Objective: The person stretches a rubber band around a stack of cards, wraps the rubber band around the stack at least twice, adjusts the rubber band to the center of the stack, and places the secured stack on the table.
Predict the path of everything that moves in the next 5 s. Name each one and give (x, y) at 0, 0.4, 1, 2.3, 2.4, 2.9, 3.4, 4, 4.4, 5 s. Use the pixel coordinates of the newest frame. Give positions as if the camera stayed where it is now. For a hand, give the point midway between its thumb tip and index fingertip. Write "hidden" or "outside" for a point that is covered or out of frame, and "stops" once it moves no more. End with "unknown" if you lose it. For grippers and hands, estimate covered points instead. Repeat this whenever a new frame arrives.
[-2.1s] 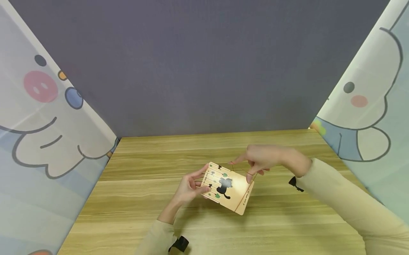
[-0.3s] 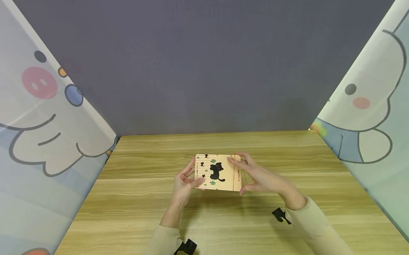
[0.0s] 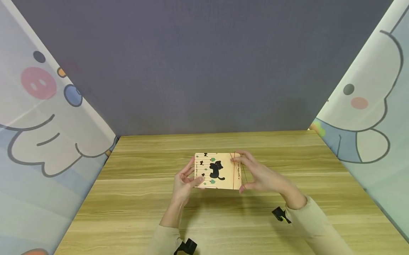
stack of cream cards with black cat print: (218, 171) (218, 168) (216, 164) (213, 154) (213, 154) (215, 151) (215, 151) (217, 152) (217, 152) (215, 155)
red rubber band: (234, 171) (234, 168) (232, 163) (228, 152) (228, 152) (229, 150) (228, 149) (229, 149) (229, 150) (227, 154)
left hand: (198, 170) (197, 168) (196, 165) (194, 157) stops
right hand: (235, 180) (236, 176) (236, 168) (234, 162) (234, 163) (234, 166) (228, 166) (228, 169) (226, 169) (230, 179)

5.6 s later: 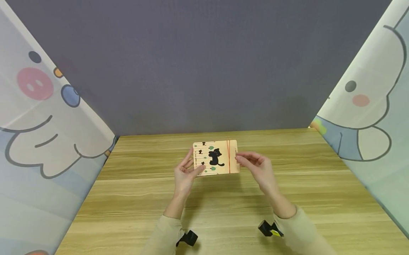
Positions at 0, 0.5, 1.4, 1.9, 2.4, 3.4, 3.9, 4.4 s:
stack of cream cards with black cat print: (216, 157) (218, 158) (220, 159) (223, 160) (224, 161) (223, 160) (228, 163) (227, 162)
red rubber band: (229, 157) (231, 158) (232, 159) (234, 161) (234, 161) (234, 160) (237, 165) (236, 163)
left hand: (197, 159) (199, 160) (201, 160) (204, 160) (205, 161) (205, 161) (210, 163) (209, 162)
right hand: (241, 160) (236, 142) (234, 146) (230, 146) (232, 147) (233, 146) (229, 149) (230, 146)

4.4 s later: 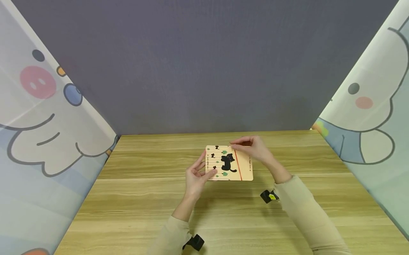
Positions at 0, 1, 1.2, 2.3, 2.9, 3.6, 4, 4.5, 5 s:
stack of cream cards with black cat print: (229, 163) (223, 158) (222, 155) (219, 144) (221, 145) (223, 146) stops
red rubber band: (238, 164) (232, 157) (231, 154) (228, 144) stops
left hand: (210, 163) (205, 159) (204, 156) (201, 146) (203, 147) (205, 147) stops
right hand: (232, 147) (247, 141) (248, 146) (241, 166) (235, 163) (235, 164) (230, 163) (233, 164) (227, 164)

